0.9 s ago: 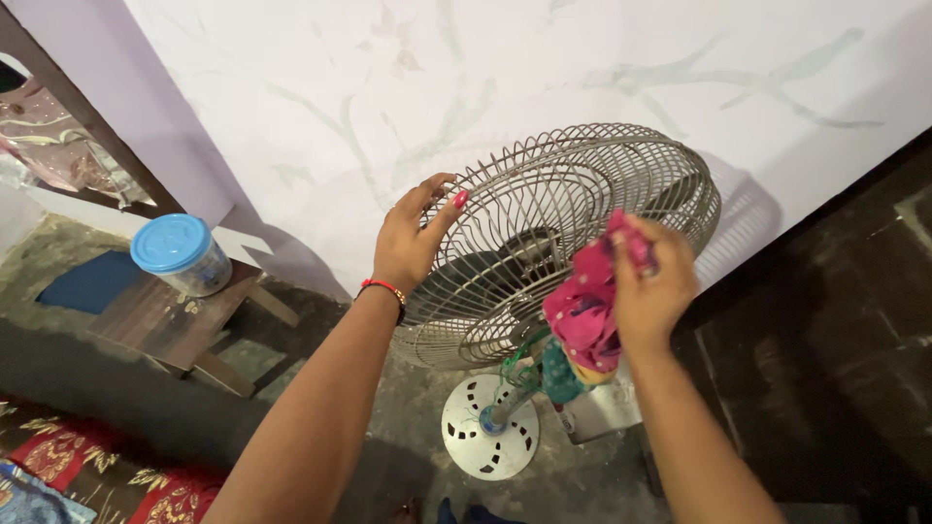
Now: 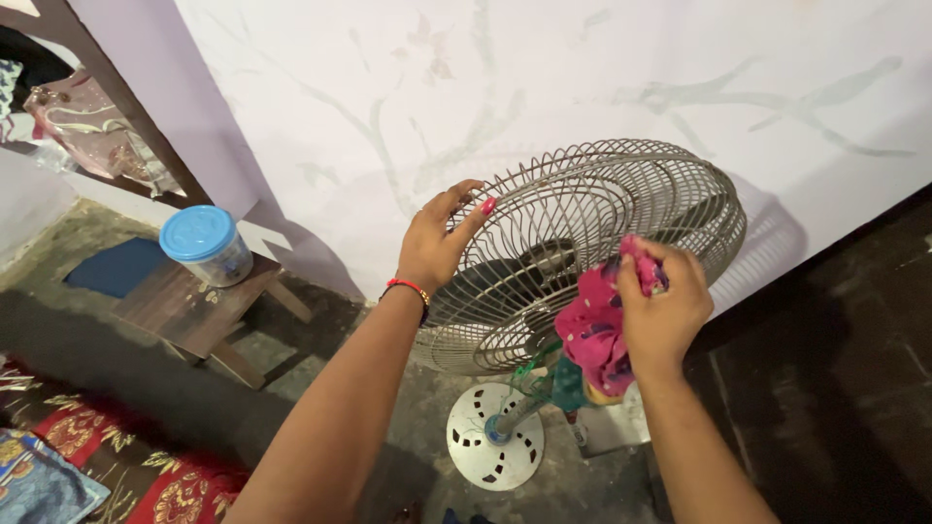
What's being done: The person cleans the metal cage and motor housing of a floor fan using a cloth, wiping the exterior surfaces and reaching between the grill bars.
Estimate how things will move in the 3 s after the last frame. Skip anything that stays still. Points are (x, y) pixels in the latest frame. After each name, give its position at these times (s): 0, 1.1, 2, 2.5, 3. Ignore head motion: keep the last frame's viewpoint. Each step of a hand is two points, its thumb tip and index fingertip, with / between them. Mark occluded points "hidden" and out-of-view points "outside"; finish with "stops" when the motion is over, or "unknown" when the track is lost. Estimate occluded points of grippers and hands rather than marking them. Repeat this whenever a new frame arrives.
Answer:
pink patterned cloth: (600, 323) (567, 288) (600, 389) (470, 299) (411, 277)
left hand: (488, 208)/(478, 186) (488, 213)/(477, 187) (445, 242)/(440, 213) (487, 273)/(465, 222) (481, 266)/(456, 241)
right hand: (627, 260)/(638, 246) (567, 219)/(566, 188) (636, 320)/(637, 300) (531, 226)/(501, 226) (629, 126)/(639, 127)

